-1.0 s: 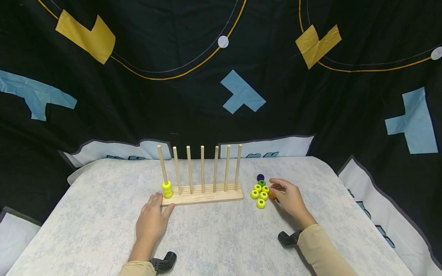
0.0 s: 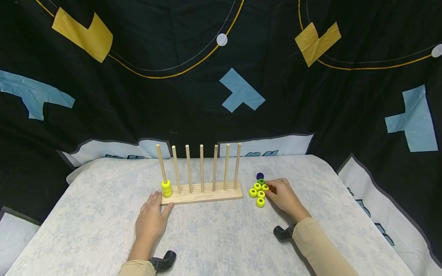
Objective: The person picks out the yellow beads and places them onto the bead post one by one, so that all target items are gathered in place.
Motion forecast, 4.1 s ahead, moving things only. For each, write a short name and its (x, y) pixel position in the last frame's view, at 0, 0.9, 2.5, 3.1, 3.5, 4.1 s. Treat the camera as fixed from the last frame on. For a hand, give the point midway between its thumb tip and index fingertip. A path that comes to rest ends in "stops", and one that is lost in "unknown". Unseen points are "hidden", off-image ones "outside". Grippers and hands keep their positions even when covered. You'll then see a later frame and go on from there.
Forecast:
yellow bead: (265, 187) (264, 183) (215, 195) (200, 183) (194, 167) (186, 145)
right hand: (259, 186) (256, 182) (207, 195) (192, 184) (187, 168) (180, 146)

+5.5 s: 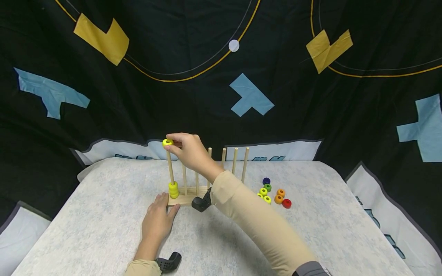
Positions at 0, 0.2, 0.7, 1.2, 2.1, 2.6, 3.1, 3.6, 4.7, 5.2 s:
yellow bead: (168, 143) (168, 143) (167, 145) (167, 145) (173, 181) stops
right hand: (161, 144) (161, 145) (161, 147) (161, 147) (161, 146) (165, 158) (176, 178) (188, 193) (251, 190) (263, 192)

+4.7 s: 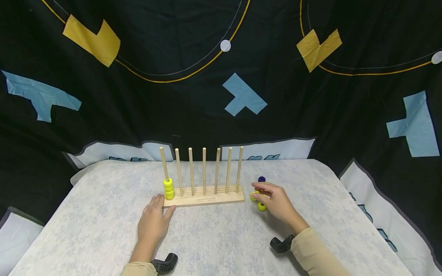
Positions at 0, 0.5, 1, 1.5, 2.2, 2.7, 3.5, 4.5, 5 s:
yellow bead: (262, 198) (262, 198) (262, 197) (261, 198) (262, 198) (262, 194) (242, 194) (201, 184) (190, 164)
right hand: (246, 189) (258, 191) (257, 192) (257, 196) (254, 198) (254, 193) (235, 193) (194, 184) (185, 165)

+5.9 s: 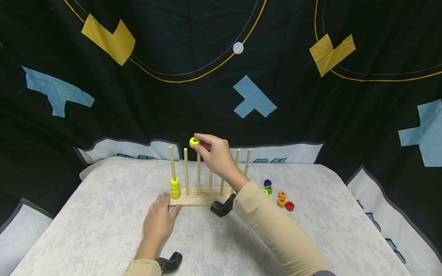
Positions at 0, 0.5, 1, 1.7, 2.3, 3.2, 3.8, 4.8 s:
yellow bead: (194, 142) (175, 141) (170, 143) (169, 148) (174, 176) stops
right hand: (189, 142) (170, 142) (165, 143) (166, 147) (170, 151) (184, 188) (209, 201) (251, 192)

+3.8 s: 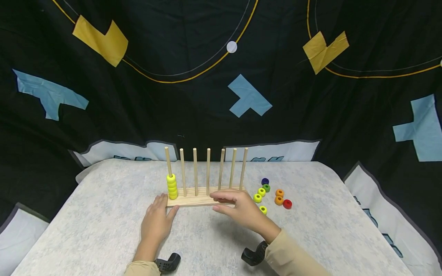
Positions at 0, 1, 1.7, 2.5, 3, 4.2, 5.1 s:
yellow bead: (258, 198) (258, 198) (258, 198) (258, 198) (257, 199) (251, 193) (220, 188)
right hand: (206, 201) (248, 191) (250, 193) (250, 197) (249, 197) (243, 193) (214, 187)

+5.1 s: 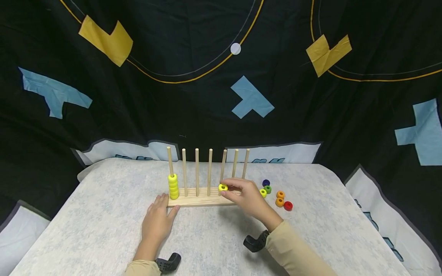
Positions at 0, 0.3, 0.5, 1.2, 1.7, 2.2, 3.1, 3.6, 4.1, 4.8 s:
yellow bead: (222, 188) (211, 179) (206, 171) (202, 147) (193, 143) (176, 142) (168, 145) (168, 144) (168, 147) (172, 172)
right hand: (215, 188) (204, 179) (198, 172) (195, 147) (185, 143) (170, 142) (161, 146) (160, 145) (160, 147) (161, 149)

